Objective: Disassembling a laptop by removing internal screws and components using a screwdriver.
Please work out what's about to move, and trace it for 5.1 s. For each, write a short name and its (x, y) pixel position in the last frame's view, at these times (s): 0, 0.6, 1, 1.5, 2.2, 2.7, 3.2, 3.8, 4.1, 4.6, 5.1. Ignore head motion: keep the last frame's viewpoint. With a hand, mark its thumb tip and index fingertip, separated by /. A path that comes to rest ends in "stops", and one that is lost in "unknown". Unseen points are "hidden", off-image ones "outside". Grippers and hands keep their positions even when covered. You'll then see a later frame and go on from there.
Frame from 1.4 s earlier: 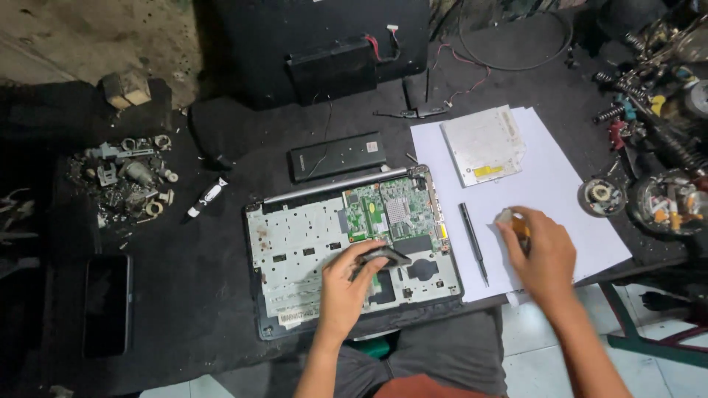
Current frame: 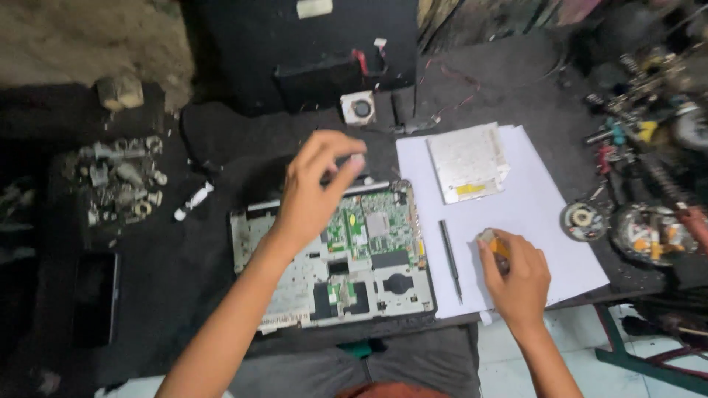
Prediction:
left hand: (362, 161)/(366, 149) (304, 268)/(299, 247) (294, 265)/(295, 250) (272, 291)/(276, 295) (371, 325)/(372, 326) (402, 348)/(403, 349) outside (402, 393)/(401, 394) (382, 364)/(377, 351) (249, 282)/(238, 257) (258, 281)/(246, 259)

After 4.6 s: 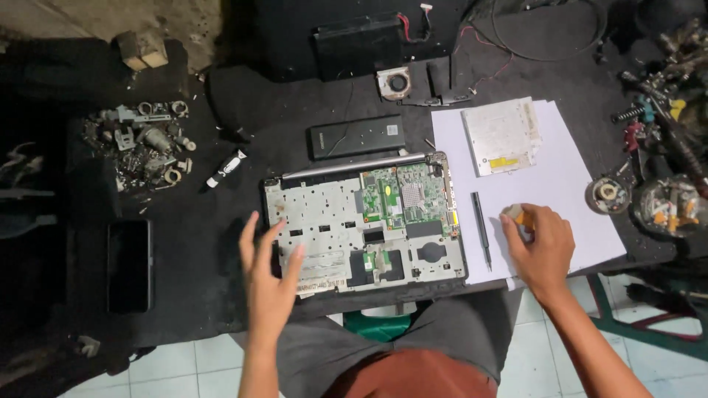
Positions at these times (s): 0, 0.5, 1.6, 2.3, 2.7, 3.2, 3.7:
small yellow-handled brush: (520, 218) (522, 221) (524, 222) (527, 220) (467, 277) (465, 284) (460, 230)
left hand: (299, 249)/(286, 225) (305, 249)/(291, 228) (300, 246)/(292, 234) (297, 248)/(291, 239) (304, 252)/(297, 241) (324, 265)/(309, 241) (350, 255)/(348, 231)
right hand: (506, 218)/(520, 212) (508, 216)/(523, 210) (508, 221)/(522, 212) (518, 230)/(521, 203) (447, 280)/(465, 257) (450, 288)/(468, 261) (467, 251)/(464, 222)

